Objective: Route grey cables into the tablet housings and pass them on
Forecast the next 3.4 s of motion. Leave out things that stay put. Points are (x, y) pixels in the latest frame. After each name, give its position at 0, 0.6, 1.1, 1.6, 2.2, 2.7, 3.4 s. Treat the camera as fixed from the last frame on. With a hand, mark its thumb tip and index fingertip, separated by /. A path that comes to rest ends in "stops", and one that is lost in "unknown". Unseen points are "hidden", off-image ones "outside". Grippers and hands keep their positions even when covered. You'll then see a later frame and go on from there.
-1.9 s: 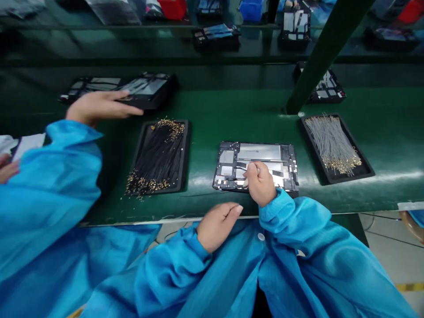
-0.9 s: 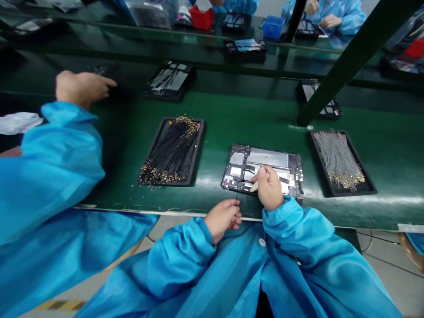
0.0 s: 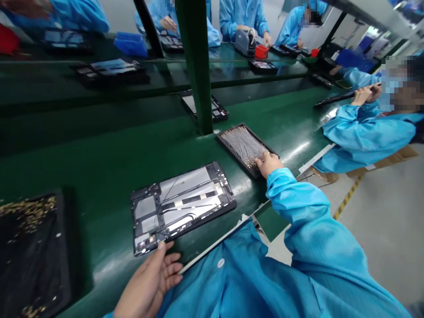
cream pointed pressing tool: hidden hidden hidden (226, 208) (220, 204) (215, 207) (251, 209)
thin grey cable: (255, 156) (262, 148) (174, 254) (195, 207) stops
left hand: (167, 245)/(173, 243) (187, 252)/(185, 246) (206, 253)/(210, 243) (204, 219)/(207, 216) (207, 216)/(209, 213) (207, 216)/(208, 213) (131, 227)/(135, 231)
right hand: (256, 158)/(260, 154) (270, 158)/(264, 161) (206, 245)/(208, 248) (226, 185)/(223, 189) (226, 195)/(224, 188) (216, 197)/(213, 197) (233, 185)/(235, 184)

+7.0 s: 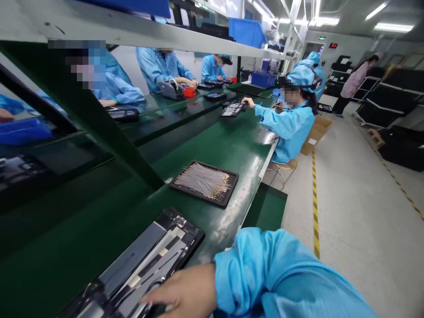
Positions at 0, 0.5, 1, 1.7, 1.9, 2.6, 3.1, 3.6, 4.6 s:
cream pointed pressing tool: hidden hidden (211, 315) (146, 291) (144, 294) (144, 297) (142, 296) (141, 296) hidden
thin black cable: hidden hidden outside (130, 306) (131, 307) (133, 307) outside outside outside
right hand: outside/(142, 313) outside outside (142, 271)/(144, 264) (142, 279)/(142, 270) (140, 281)/(140, 277) (111, 311)/(123, 308) (121, 280)/(132, 280) outside

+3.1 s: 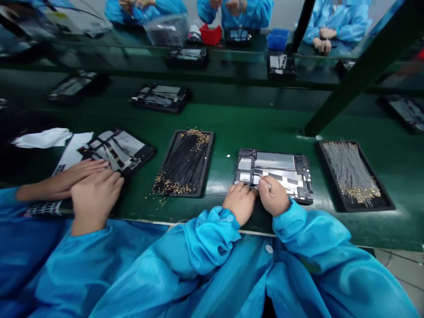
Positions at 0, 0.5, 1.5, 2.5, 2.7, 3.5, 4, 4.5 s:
cream pointed pressing tool: (267, 189) (266, 187) hidden hidden hidden hidden (306, 197) (301, 196)
thin grey cable: hidden hidden hidden (344, 181) (350, 181) (278, 207) (278, 184) (277, 184)
thin black cable: (252, 185) (244, 192) (247, 188) (268, 164) stops
left hand: (255, 197)/(256, 196) (226, 181)/(227, 183) (252, 197)/(251, 201) (246, 194)/(250, 198) (248, 195)/(251, 198) (287, 213)/(290, 213) (283, 196)/(282, 197) (284, 196)/(282, 196)
right hand: (262, 179)/(259, 182) (272, 170)/(267, 174) (246, 183)/(245, 180) (349, 191)/(345, 192) (359, 193)/(352, 193) (294, 210)/(289, 215) (324, 186)/(308, 183) (315, 189)/(305, 186)

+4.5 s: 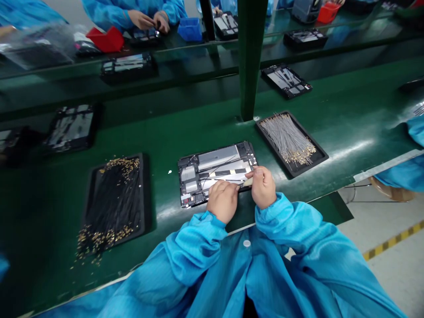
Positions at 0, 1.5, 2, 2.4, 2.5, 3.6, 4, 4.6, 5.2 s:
open tablet housing: (218, 173) (214, 175) (128, 175) hidden hidden hidden hidden hidden hidden
cream pointed pressing tool: (248, 182) (279, 199) (260, 200) (226, 156) (228, 160) (248, 189) stops
thin grey cable: (225, 180) (227, 181) (216, 181) hidden hidden hidden hidden hidden hidden
left hand: (237, 188)/(238, 188) (178, 189)/(181, 190) (172, 184)/(166, 181) (176, 182)/(178, 182) (177, 182)/(179, 182) (183, 181)/(188, 179) stops
right hand: (256, 170)/(251, 170) (266, 174)/(267, 172) (244, 177)/(249, 188) (211, 130)/(218, 128) (215, 137)/(222, 135) (236, 176)/(238, 169) stops

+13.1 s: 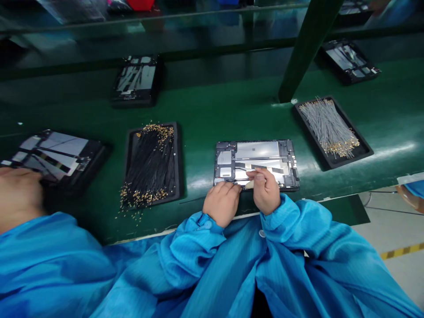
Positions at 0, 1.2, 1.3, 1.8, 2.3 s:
thin black cable: (238, 180) (227, 186) (221, 188) (236, 185) (233, 178)
right hand: (256, 177)/(253, 171) (257, 158)/(251, 159) (257, 158)/(251, 159) (245, 162)/(242, 162) (233, 169)/(231, 169)

